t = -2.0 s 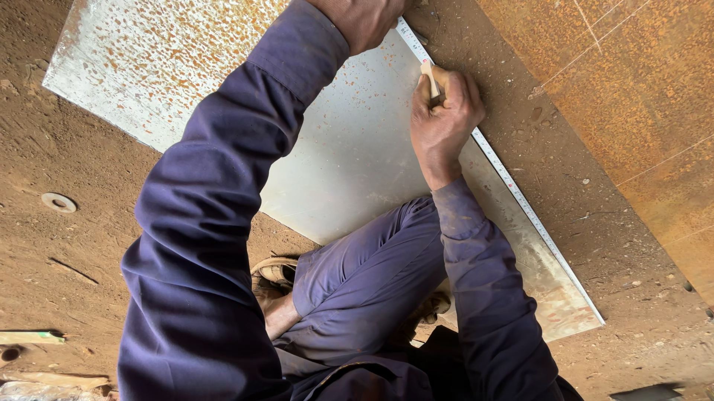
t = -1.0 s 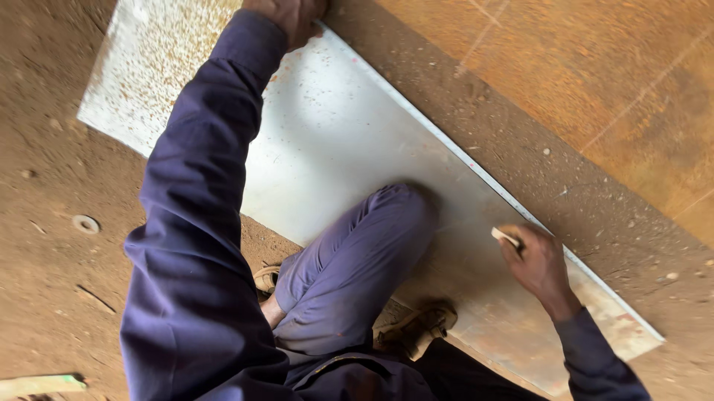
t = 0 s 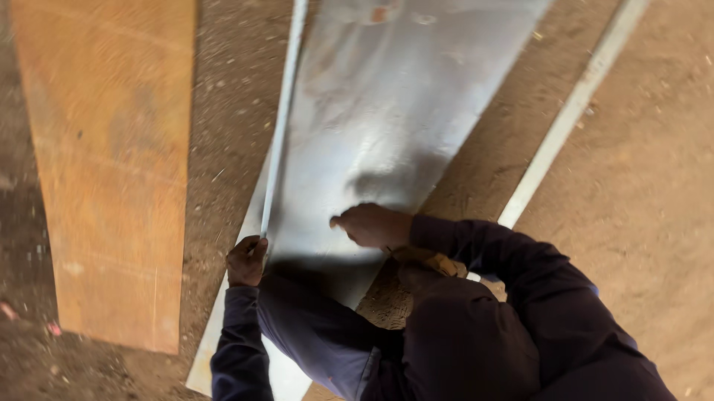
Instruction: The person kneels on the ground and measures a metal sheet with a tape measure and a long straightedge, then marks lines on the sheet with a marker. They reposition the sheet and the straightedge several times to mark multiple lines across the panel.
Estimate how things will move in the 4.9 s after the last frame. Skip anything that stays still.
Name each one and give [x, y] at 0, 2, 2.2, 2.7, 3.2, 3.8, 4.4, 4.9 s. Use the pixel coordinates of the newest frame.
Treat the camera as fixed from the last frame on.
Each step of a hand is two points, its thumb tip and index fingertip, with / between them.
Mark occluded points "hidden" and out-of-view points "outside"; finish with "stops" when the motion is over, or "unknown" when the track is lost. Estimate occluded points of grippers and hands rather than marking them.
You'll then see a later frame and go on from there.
tape measure: [262, 232] [325, 221] stops
long steel ruler: [569, 117] hidden [529, 116] [448, 104] [441, 113] [428, 117] [428, 118] [428, 125]
left hand: [265, 240]/[262, 240] [448, 142]/[465, 106] [415, 116]/[412, 87] [330, 56]/[308, 34] [329, 61]/[308, 40] [326, 61]/[307, 37] [325, 60]/[305, 37] [310, 70]/[294, 47]
right hand: [355, 232]/[341, 228] [581, 121]/[584, 125] [525, 111]/[539, 102] [486, 128]/[504, 112] [500, 134]/[508, 133] [495, 143]/[507, 142] [494, 147]/[505, 152] [485, 153]/[500, 158]

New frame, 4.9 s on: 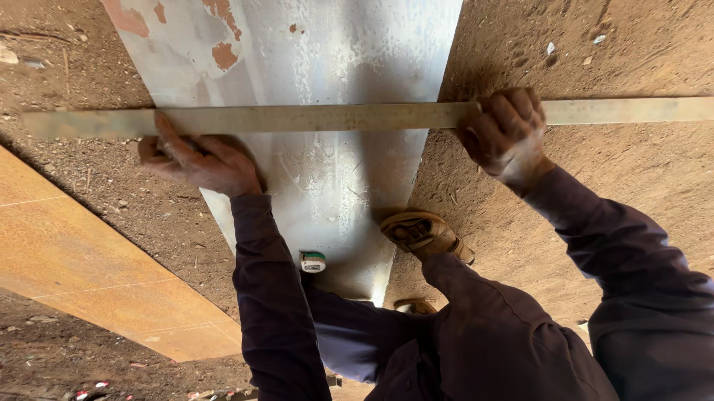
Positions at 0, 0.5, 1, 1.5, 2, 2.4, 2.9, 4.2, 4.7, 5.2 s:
white chalk marker: hidden [476, 97] [474, 98] [475, 97] [491, 87] [491, 88] hidden hidden hidden [286, 48]
long steel ruler: [368, 116] [367, 112] [366, 115] [364, 114] [338, 107] [338, 108] [348, 109] [340, 114] [335, 113] [325, 100]
left hand: [192, 138]/[153, 116] [193, 134]/[150, 109] [193, 134]/[149, 110] [193, 132]/[150, 107] [194, 124]/[154, 102] [200, 121]/[157, 101] [239, 110]/[158, 109] [287, 121]/[160, 110] [292, 116]/[163, 109] [307, 99]/[187, 96]
right hand: [451, 124]/[473, 121] [451, 117]/[465, 100] [452, 116]/[463, 104] [454, 119]/[465, 104] [466, 109]/[474, 95] [463, 113]/[476, 95] [458, 114]/[466, 98] [459, 114]/[473, 108] [465, 113]/[477, 107] [280, 48]/[275, 46]

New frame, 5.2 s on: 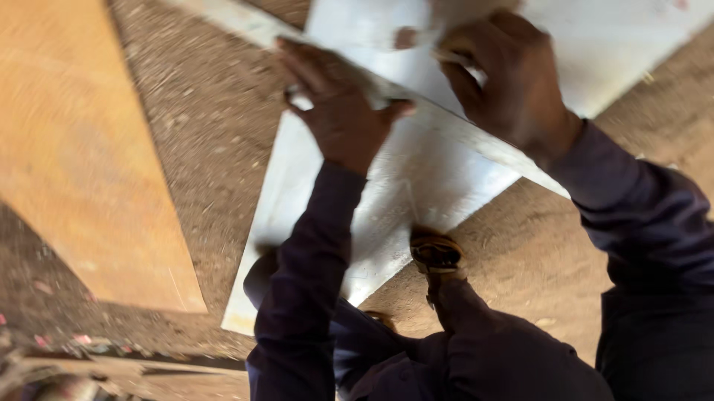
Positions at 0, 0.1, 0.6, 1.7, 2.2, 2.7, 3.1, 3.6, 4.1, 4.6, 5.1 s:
tape measure: hidden hidden hidden hidden hidden [331, 239] [302, 231] hidden hidden hidden hidden
white chalk marker: [460, 62] [434, 55] [324, 25] hidden hidden hidden hidden hidden hidden hidden [474, 246]
long steel ruler: [430, 113] [424, 109] [418, 105] [446, 124] [445, 110] [475, 152] [464, 200] [528, 259] [451, 231] [400, 212] [394, 235]
left hand: [409, 103]/[307, 47] [415, 98]/[306, 45] [427, 97]/[313, 39] [406, 109]/[302, 53] [399, 84]/[301, 33] [343, 222]/[301, 204] [350, 213]/[311, 201] [314, 218]/[285, 204] [309, 223]/[277, 208] [310, 224]/[279, 207] [288, 193]/[246, 182]
right hand: [452, 59]/[453, 56] [390, 30]/[390, 32] [334, 28]/[330, 15] [627, 205]/[619, 209] [541, 170]/[563, 149] [525, 179]/[525, 168] [489, 242]/[503, 237] [547, 304]/[557, 318] [496, 276]/[500, 275] [469, 261]/[472, 255] [455, 254]/[469, 242]

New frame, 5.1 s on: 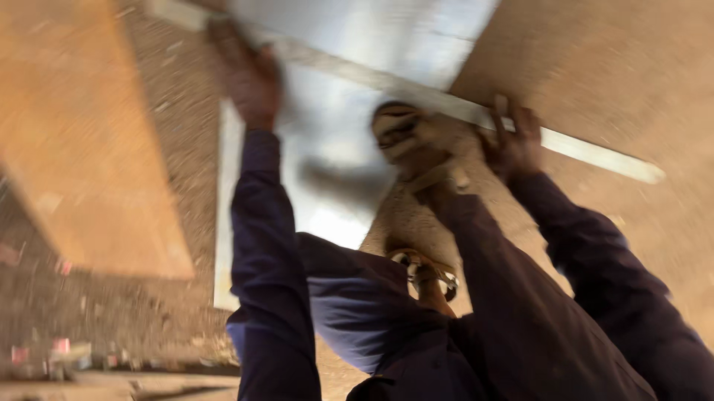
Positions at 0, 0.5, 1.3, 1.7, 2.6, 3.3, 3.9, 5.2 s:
white chalk marker: [501, 106] [499, 118] [499, 117] [498, 119] [502, 119] [523, 118] [525, 127] [536, 123]
long steel ruler: [402, 88] [408, 99] [398, 97] [406, 102] [391, 96] [384, 95] [383, 94] [366, 83]
left hand: [269, 32]/outside [264, 32]/outside [264, 39]/[219, 9] [263, 38]/[220, 6] [266, 44]/[223, 13] [265, 51]/[224, 23] [266, 49]/[225, 21] [276, 51]/[236, 24]
right hand: [479, 130]/[495, 97] [482, 135]/[490, 115] [483, 135]/[493, 124] [480, 130]/[489, 123] [487, 136]/[493, 124] [512, 139]/[514, 125] [511, 140]/[515, 132] [520, 145]/[523, 126]

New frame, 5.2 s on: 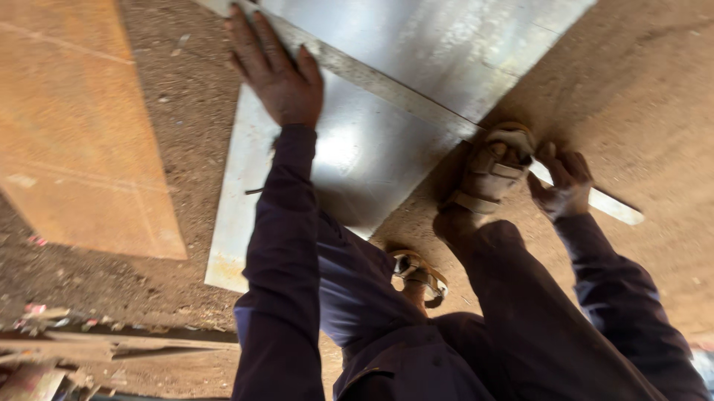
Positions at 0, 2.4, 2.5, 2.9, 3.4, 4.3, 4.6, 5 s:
white chalk marker: [551, 150] hidden hidden [586, 144] hidden hidden hidden hidden
long steel ruler: [390, 91] hidden hidden [393, 72] [438, 67] [499, 27] [489, 51] [342, 75]
right hand: [530, 168]/[538, 152] [510, 118]/[504, 126] [525, 104]/[522, 120] [589, 150]/[581, 152] [551, 161]/[569, 134] [587, 162]/[596, 158] [519, 112]/[520, 110] [323, 130]/[306, 108]

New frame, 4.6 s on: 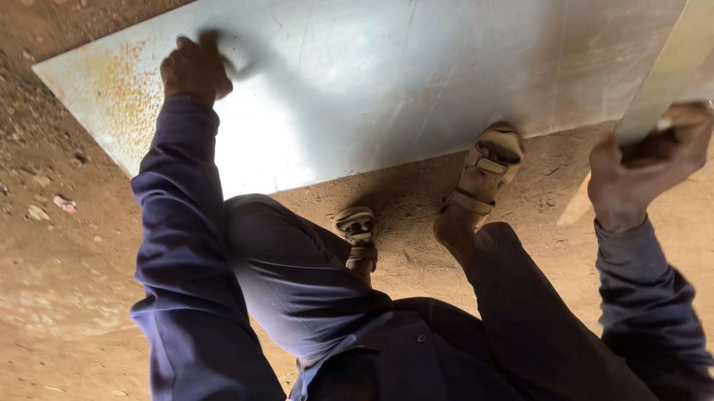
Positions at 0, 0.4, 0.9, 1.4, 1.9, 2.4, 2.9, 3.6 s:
white chalk marker: hidden hidden hidden hidden hidden [402, 152] [406, 168] [411, 188]
long steel ruler: [667, 72] outside outside [329, 31] [344, 92] [356, 99] [363, 98] [367, 123]
left hand: [219, 72]/[204, 48] [283, 45]/[272, 16] [293, 78]/[276, 42] [281, 82]/[263, 46] [346, 76]/[332, 52] [356, 76]/[338, 52] [351, 52]/[335, 19] unknown
right hand: [619, 135]/[648, 127] [491, 18]/outside outside [382, 120]/[384, 107] [371, 176]/[378, 149] [390, 174]/[399, 151] [481, 185]/[491, 175] [401, 206]/[410, 191]

